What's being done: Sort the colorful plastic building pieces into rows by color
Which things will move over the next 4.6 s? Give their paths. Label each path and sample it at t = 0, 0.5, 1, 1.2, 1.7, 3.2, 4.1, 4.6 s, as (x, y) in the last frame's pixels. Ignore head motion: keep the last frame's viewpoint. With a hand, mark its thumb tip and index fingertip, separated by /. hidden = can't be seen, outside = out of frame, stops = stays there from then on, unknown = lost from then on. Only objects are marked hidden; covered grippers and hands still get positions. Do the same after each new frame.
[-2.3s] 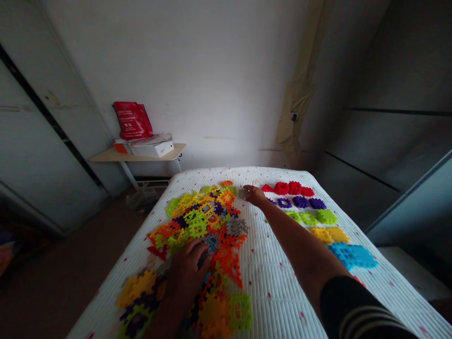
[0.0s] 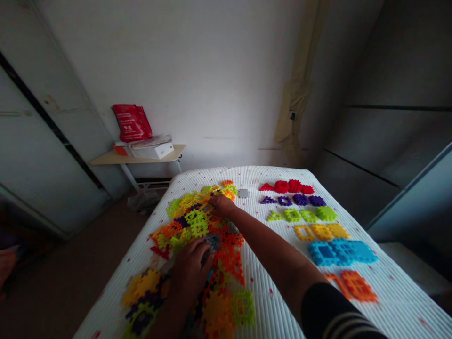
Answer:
gray square piece: (213, 204) (214, 201) (236, 190) (244, 192) stops
gray square window piece: (234, 228) (234, 228) (234, 228) (234, 228) (234, 228) (246, 203) stops
right hand: (213, 213)/(209, 206) (214, 211)/(210, 199) (241, 193)/(237, 181) (251, 194)/(246, 183) (249, 196)/(244, 188) (250, 200)/(245, 197) (242, 209)/(248, 205) (245, 208)/(248, 204)

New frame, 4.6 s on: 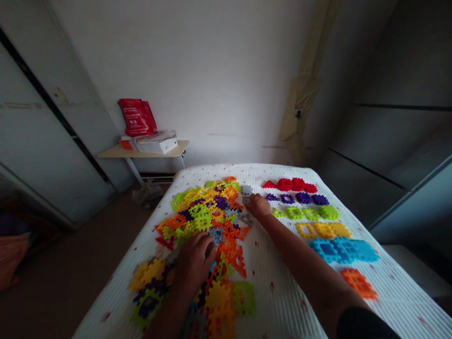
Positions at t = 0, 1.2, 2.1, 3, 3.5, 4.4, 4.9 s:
gray solid square piece: hidden (243, 217) (240, 219) (238, 217) (244, 211) (249, 188) (247, 188)
right hand: (248, 204)/(251, 201) (247, 223)/(249, 218) (245, 224)/(246, 222) (239, 224)/(236, 214) (252, 217)/(246, 208) (255, 195)/(250, 184) (246, 190)/(247, 186)

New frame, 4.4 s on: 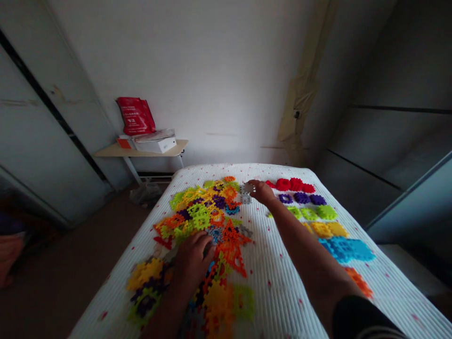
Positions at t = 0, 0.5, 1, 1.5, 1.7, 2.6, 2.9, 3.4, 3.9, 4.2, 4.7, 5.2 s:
gray triangle piece: (244, 232) (244, 232) (244, 232) (244, 232) (244, 232) (250, 237) (251, 239) (253, 226) (250, 224) stops
right hand: (253, 195)/(248, 184) (245, 190)/(246, 186) (245, 190)/(245, 186) (246, 190)/(245, 183) (248, 194)/(243, 186) (253, 245)/(252, 236) (250, 245)/(254, 237) (253, 230)/(258, 222) (248, 229)/(253, 222) (248, 230)/(253, 223) (236, 230)/(233, 226) (216, 240)/(214, 231)

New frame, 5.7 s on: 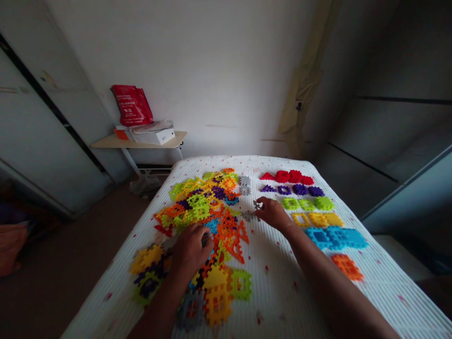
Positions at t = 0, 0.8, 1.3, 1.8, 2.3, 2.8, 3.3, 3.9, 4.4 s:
gray triangle piece: (258, 205) (254, 209) (260, 219) (264, 235) (258, 216) (248, 214) stops
left hand: (207, 237)/(210, 235) (208, 236)/(210, 235) (208, 236)/(210, 235) (209, 237)/(211, 235) (212, 235)/(212, 235) (211, 236)/(212, 235) (212, 236)/(212, 235) (196, 224)/(202, 224) (202, 240)/(204, 233)
right hand: (259, 211)/(256, 204) (261, 214)/(249, 201) (264, 225)/(257, 214) (272, 236)/(260, 226) (259, 221)/(260, 214) (247, 215)/(250, 211) (245, 216)/(246, 212) (247, 210)/(247, 205) (253, 237)/(256, 244)

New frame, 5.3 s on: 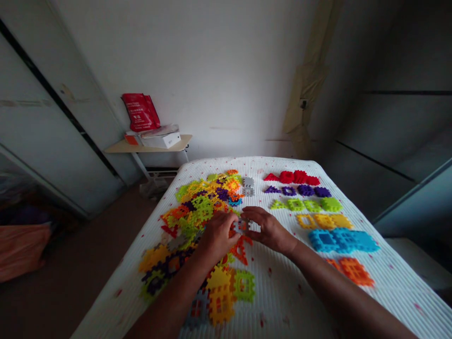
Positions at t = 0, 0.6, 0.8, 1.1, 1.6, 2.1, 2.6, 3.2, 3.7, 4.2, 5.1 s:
gray square window piece: (242, 226) (249, 201) (253, 191) (248, 192) stops
gray solid square piece: hidden hidden hidden hidden hidden hidden hidden (175, 243) (174, 244) (177, 238) (232, 237)
left hand: (235, 232)/(238, 224) (228, 229)/(225, 208) (202, 233)/(202, 224) (200, 236)/(202, 230) (201, 237)/(203, 232) (199, 236)/(201, 232) (178, 234)/(180, 230) (155, 237)/(159, 234) (177, 249)/(178, 238) (171, 242)/(174, 238) (219, 240)/(230, 236)
right hand: (247, 231)/(241, 218) (254, 210)/(246, 197) (257, 196)/(252, 186) (254, 198)/(249, 189) (254, 195)/(252, 193) (253, 195)/(252, 193) (248, 197)/(247, 194) (252, 242)/(252, 245) (252, 242)/(252, 245) (253, 241)/(252, 245) (241, 248)/(238, 232)

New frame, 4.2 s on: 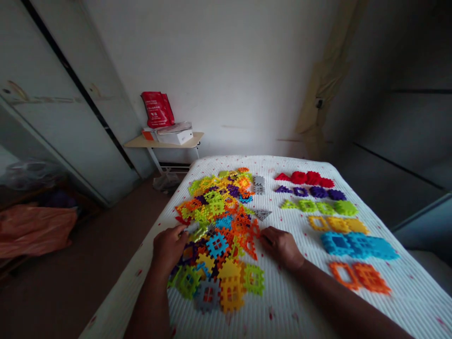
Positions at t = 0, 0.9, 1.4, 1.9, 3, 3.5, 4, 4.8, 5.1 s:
gray solid square piece: (191, 229) (244, 231) (256, 210) (259, 178) stops
lime green square frame piece: hidden hidden hidden hidden hidden hidden (196, 226) (198, 229) (236, 216)
left hand: (185, 232)/(187, 228) (232, 233)/(242, 230) (235, 233)/(242, 225) (234, 235)/(236, 235) (233, 235)/(236, 236) (232, 237)/(235, 239) (193, 224)/(199, 221) (205, 230)/(202, 227) (239, 226)/(234, 205)
right hand: (263, 237)/(262, 242) (253, 242)/(250, 227) (259, 217)/(254, 201) (260, 184)/(259, 174) (258, 180)/(259, 175) (253, 209)/(249, 202) (277, 238)/(273, 238) (276, 240)/(271, 243) (275, 239)/(271, 242)

